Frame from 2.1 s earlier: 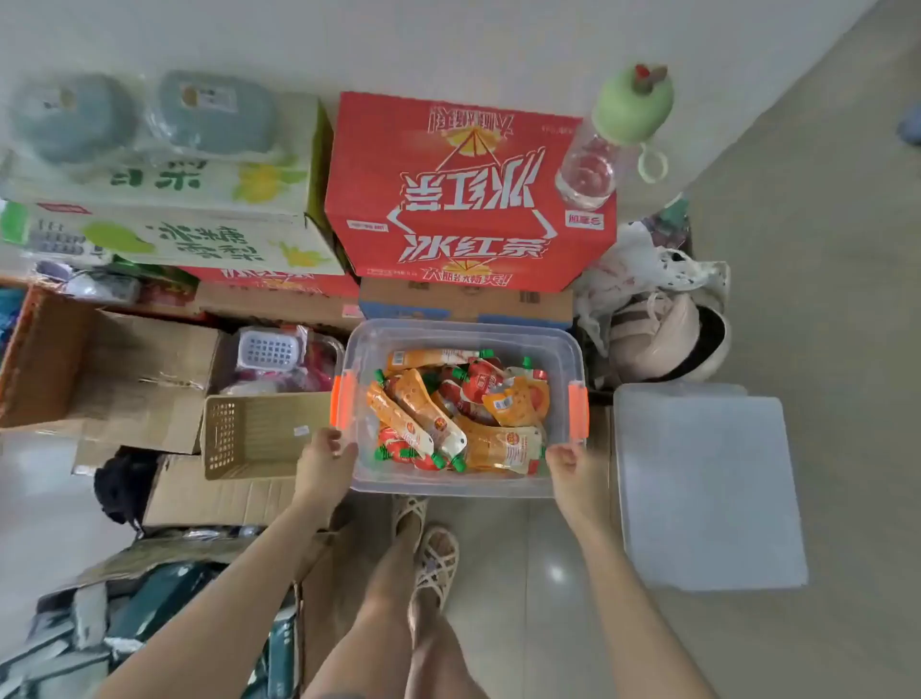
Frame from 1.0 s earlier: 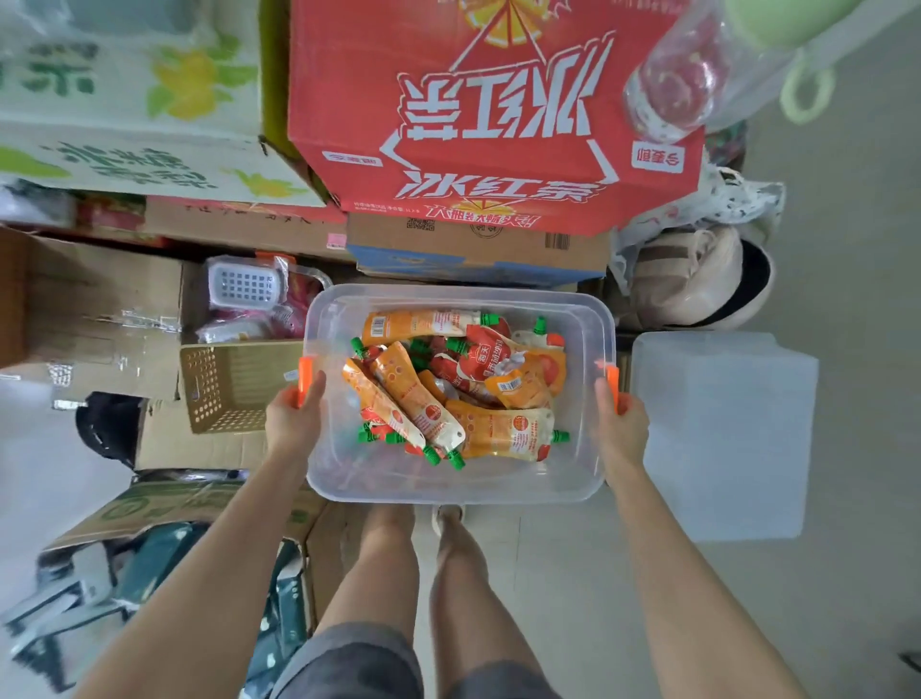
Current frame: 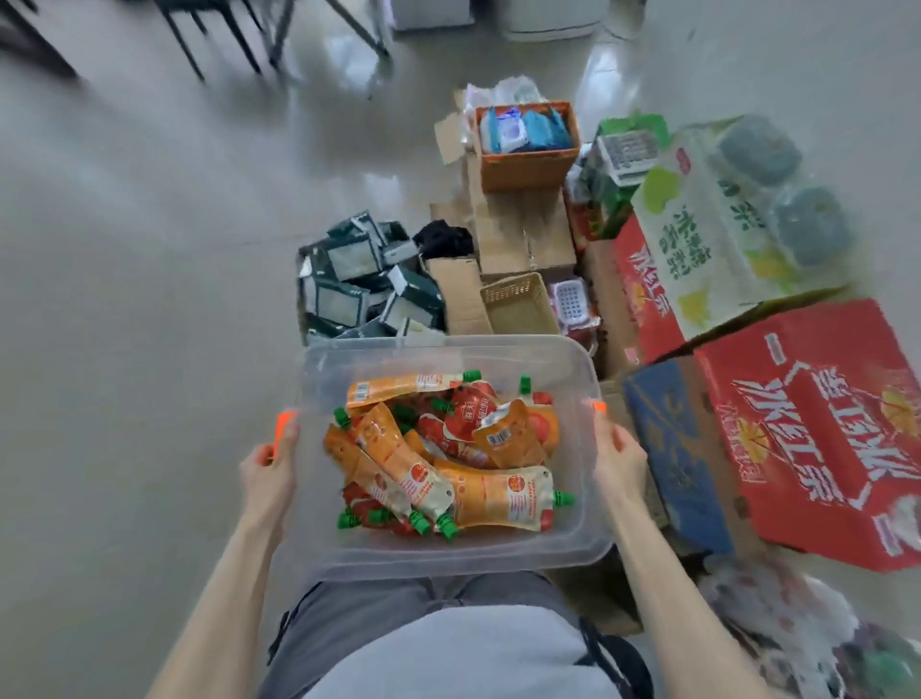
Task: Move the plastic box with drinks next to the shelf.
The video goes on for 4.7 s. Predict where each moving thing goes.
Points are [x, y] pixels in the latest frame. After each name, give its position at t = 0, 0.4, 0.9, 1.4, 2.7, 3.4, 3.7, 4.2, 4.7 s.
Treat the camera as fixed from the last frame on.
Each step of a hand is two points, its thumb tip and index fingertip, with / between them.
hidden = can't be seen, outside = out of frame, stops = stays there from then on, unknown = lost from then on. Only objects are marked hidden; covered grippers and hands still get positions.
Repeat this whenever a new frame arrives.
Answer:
clear plastic box with orange latches: [443, 454] [225, 481] outside outside outside outside outside outside outside
left hand: [295, 415]/[284, 454] [36, 524]/[45, 583] outside outside outside outside outside outside outside
right hand: [599, 405]/[587, 419] [350, 361]/[354, 392] outside/[24, 331] outside outside outside outside outside outside

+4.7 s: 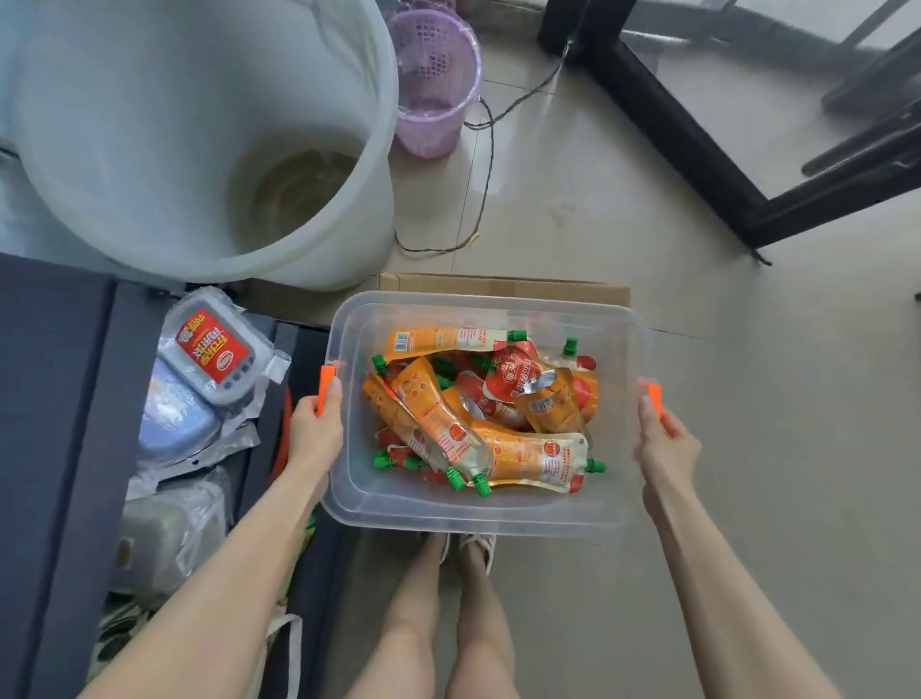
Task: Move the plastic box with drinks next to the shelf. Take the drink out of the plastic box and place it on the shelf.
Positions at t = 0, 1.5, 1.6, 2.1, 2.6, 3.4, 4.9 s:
clear plastic box with orange latches: [486, 414] [493, 390] [493, 390] [493, 390] [493, 390] [493, 390] hidden
red and orange spouted pouch: [439, 415] [458, 408] [458, 409] [457, 405] [461, 368] outside hidden
red and orange spouted pouch: [548, 404] [547, 382] [546, 380] [558, 379] [582, 360] [478, 632] hidden
left hand: [331, 376]/[339, 400] [481, 411]/[474, 377] [473, 404]/[472, 373] [464, 392]/[446, 377] [460, 343]/[439, 361] outside unknown
right hand: [642, 396]/[631, 403] [528, 389]/[568, 360] [525, 385]/[567, 359] [534, 388]/[559, 364] [577, 333]/[600, 319] [538, 676]/[509, 584] unknown

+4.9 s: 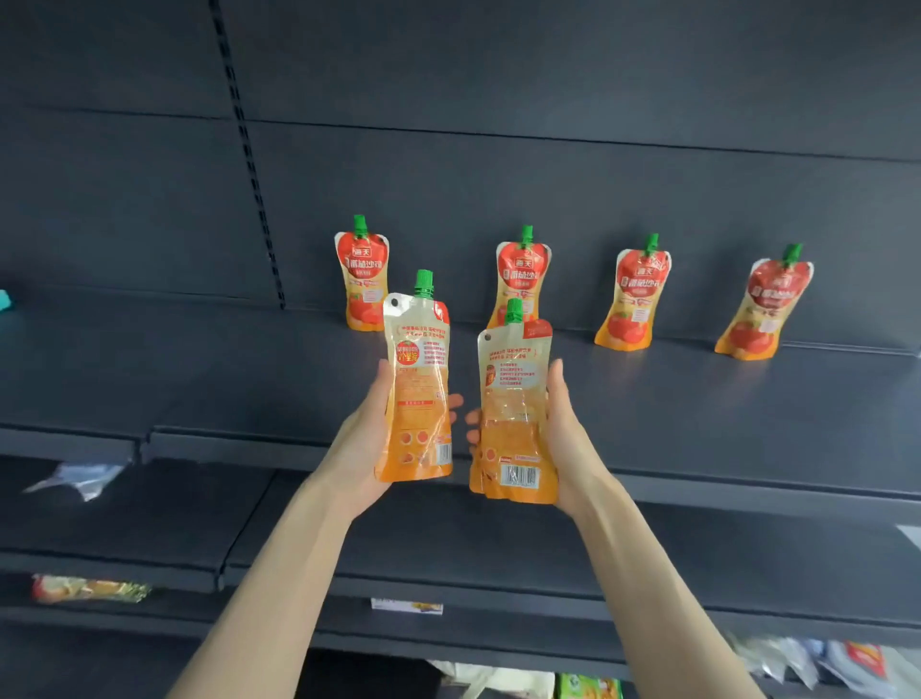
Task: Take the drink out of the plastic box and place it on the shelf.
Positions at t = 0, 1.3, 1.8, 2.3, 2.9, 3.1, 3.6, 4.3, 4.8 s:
red and orange spouted pouch: [416, 386] [357, 284] [356, 286] [358, 289] [357, 288] [358, 289] [357, 290] [349, 279] hidden
red and orange spouted pouch: [515, 411] [433, 289] stops
left hand: [393, 360]/[436, 371] [375, 293]/[361, 275] [363, 317]/[359, 299] [366, 321]/[360, 304] [366, 321]/[357, 302] [366, 321]/[359, 304] [365, 322]/[357, 304] [419, 320]/[419, 299] [712, 497]/[723, 477]
right hand: [543, 360]/[481, 388] [422, 279]/[433, 270] [433, 314]/[446, 303] [428, 297]/[436, 290] [427, 308]/[441, 296] [429, 309]/[444, 298] [429, 309]/[447, 300] [502, 324]/[502, 317] [783, 533]/[778, 520]

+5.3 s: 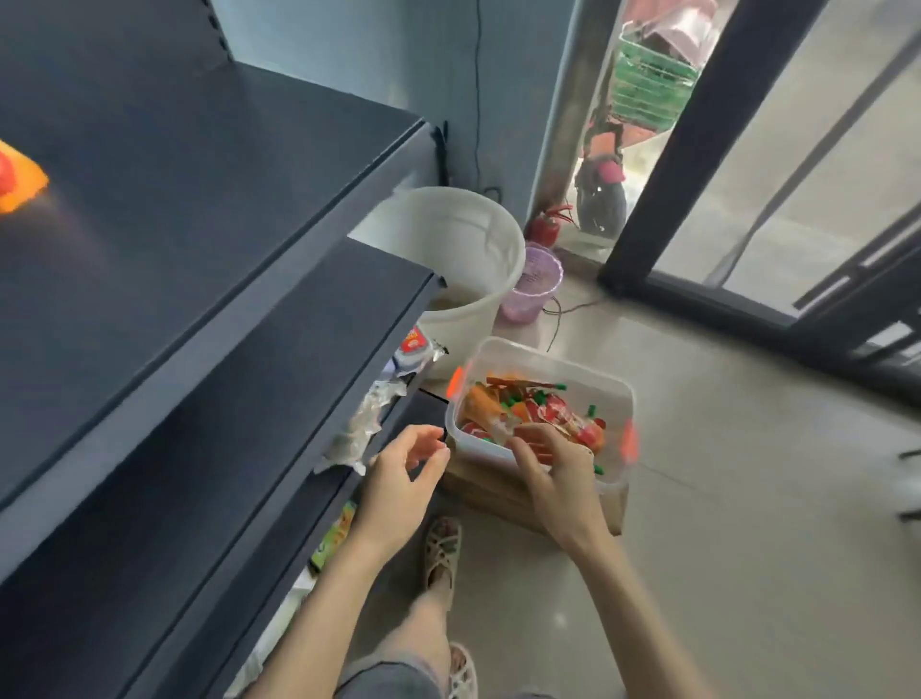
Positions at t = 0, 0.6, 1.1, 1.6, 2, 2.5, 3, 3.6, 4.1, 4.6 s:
red and orange spouted pouch: hidden [514, 416] [514, 416] [514, 416] [530, 386] [530, 345] [430, 393] outside hidden hidden
red and orange spouted pouch: [561, 418] [561, 418] [561, 418] [564, 415] [581, 395] [578, 378] [506, 408] outside outside hidden
left hand: [445, 451]/[449, 436] [515, 382]/[516, 380] [528, 397]/[517, 390] [532, 410]/[519, 411] [532, 373]/[522, 382] [515, 337]/[510, 362] [404, 421]/[384, 425] outside unknown
right hand: [511, 436]/[503, 430] [573, 385]/[568, 388] [560, 402]/[562, 402] [552, 419]/[564, 412] [564, 386]/[569, 380] [573, 361]/[566, 368] [496, 374]/[475, 380] outside unknown

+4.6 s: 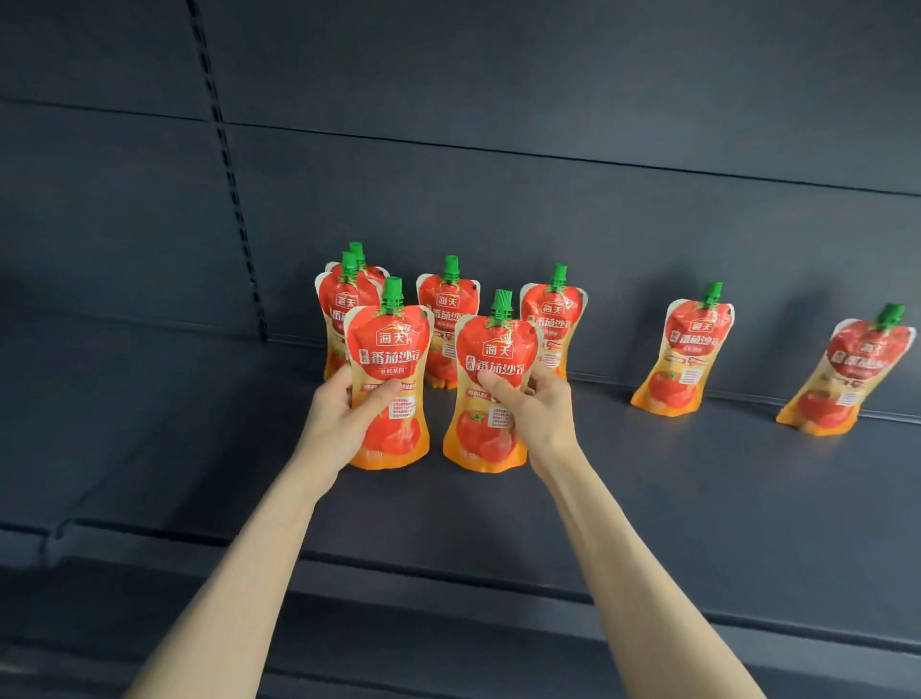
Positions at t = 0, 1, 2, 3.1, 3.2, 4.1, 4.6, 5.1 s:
red and orange spouted pouch: [389, 385] [346, 355] [348, 352] hidden hidden hidden hidden hidden
red and orange spouted pouch: [491, 393] [438, 350] [439, 348] hidden hidden hidden hidden hidden
left hand: [399, 380]/[393, 361] [351, 390]/[340, 360] [348, 387]/[334, 360] outside outside outside outside outside
right hand: [481, 370]/[488, 358] [427, 382]/[454, 360] [425, 381]/[459, 359] outside outside outside outside outside

